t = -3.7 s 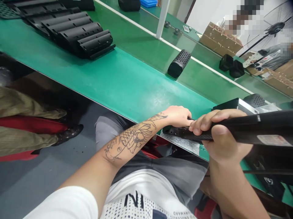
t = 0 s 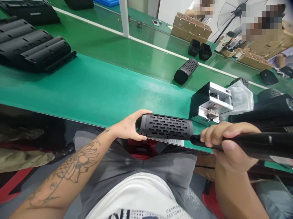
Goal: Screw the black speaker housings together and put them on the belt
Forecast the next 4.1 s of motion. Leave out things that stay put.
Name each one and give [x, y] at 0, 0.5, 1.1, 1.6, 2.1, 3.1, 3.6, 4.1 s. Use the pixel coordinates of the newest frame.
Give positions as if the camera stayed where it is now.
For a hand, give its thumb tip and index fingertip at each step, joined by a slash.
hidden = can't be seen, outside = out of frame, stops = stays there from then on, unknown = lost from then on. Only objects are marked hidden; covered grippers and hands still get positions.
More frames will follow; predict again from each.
black electric screwdriver: [245, 144] [239, 141] [260, 113] [231, 147] [218, 141] [235, 126] [265, 112] [211, 143]
left hand: [146, 138]/[152, 113] [146, 138]/[152, 113] [148, 138]/[153, 113] [152, 140]/[153, 111] [152, 140]/[154, 113] [153, 140]/[154, 114] stops
right hand: [225, 143]/[227, 138] [220, 143]/[222, 139] [246, 105]/[250, 106] [240, 153]/[243, 140] [203, 139]/[208, 133] [231, 123]/[236, 119] [246, 102]/[248, 107] [203, 154]/[207, 136]

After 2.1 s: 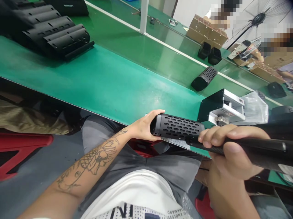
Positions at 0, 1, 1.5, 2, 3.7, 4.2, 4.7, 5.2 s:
black electric screwdriver: [245, 149] [263, 137] [284, 127] [246, 150] [289, 125] outside [281, 146] [265, 136]
black perforated speaker housing: [178, 128] [178, 128] [178, 128] [178, 128] [171, 132] [176, 126] [174, 121] [175, 121]
left hand: [159, 138]/[165, 112] [160, 139]/[164, 113] [159, 139]/[163, 114] [161, 140]/[165, 114] [158, 167]/[170, 161] [174, 137]/[189, 123] [176, 133]/[186, 115] [177, 133]/[187, 115]
right hand: [227, 145]/[232, 139] [259, 133]/[264, 130] [264, 113]/[266, 119] [239, 160]/[238, 143] [270, 115]/[275, 117] outside [252, 138]/[258, 132] [236, 132]/[241, 129]

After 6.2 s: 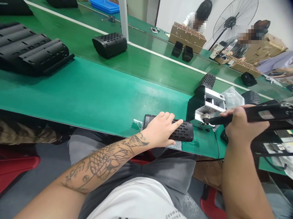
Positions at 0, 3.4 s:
black electric screwdriver: [254, 114] [174, 124]
right hand: [232, 107]/[235, 110] [143, 134]/[151, 127]

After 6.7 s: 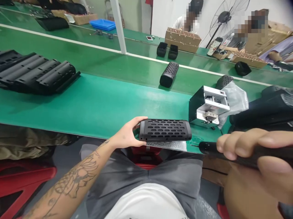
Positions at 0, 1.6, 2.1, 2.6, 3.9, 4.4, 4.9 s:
black electric screwdriver: [252, 153] [219, 139] [246, 111] [215, 139] hidden [248, 111] [183, 146]
black perforated speaker housing: [165, 130] [155, 129] [158, 128] [150, 132] [141, 134] [151, 132] [138, 141]
left hand: [146, 141]/[148, 118] [147, 144]/[149, 120] [149, 144]/[151, 119] [150, 144]/[152, 119] [152, 145]/[154, 121] [153, 146]/[153, 122] [154, 147]/[155, 122]
right hand: [268, 164]/[269, 149] [220, 142]/[221, 136] [239, 100]/[243, 104] [223, 145]/[224, 132] unknown

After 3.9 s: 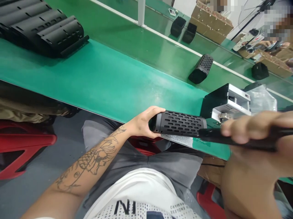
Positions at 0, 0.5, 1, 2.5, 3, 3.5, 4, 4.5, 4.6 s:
black electric screwdriver: hidden [275, 121] [240, 150] [271, 125] outside outside [280, 143] [273, 145] [272, 147]
black perforated speaker housing: [179, 124] [179, 124] [180, 125] [178, 123] [175, 133] [174, 120] stops
left hand: [159, 134]/[166, 111] [159, 135]/[165, 111] [160, 137]/[167, 112] [164, 140]/[163, 113] [172, 169]/[181, 170] [180, 135]/[185, 112] stops

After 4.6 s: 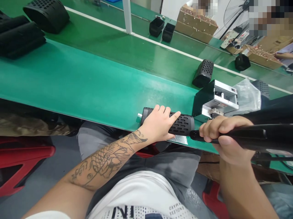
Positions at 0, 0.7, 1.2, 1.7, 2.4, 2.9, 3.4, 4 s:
black electric screwdriver: [245, 136] [261, 111] [246, 139] [222, 127] [230, 134] [269, 110] [243, 150] [197, 123]
black perforated speaker housing: [168, 122] [168, 121] [168, 122] [167, 123] [168, 121] [174, 123] [174, 125] [169, 126]
left hand: [174, 134]/[177, 112] [174, 135]/[177, 112] [164, 132]/[178, 112] [166, 132]/[179, 113] [167, 132]/[178, 113] [179, 136]/[182, 114] [177, 113]/[171, 106] [177, 117]/[173, 115]
right hand: [217, 138]/[221, 134] [254, 103]/[253, 105] [249, 135]/[249, 122] [187, 131]/[192, 124] [188, 141]/[193, 131] [250, 99]/[255, 103] [253, 153]/[260, 139] [160, 127]/[169, 121]

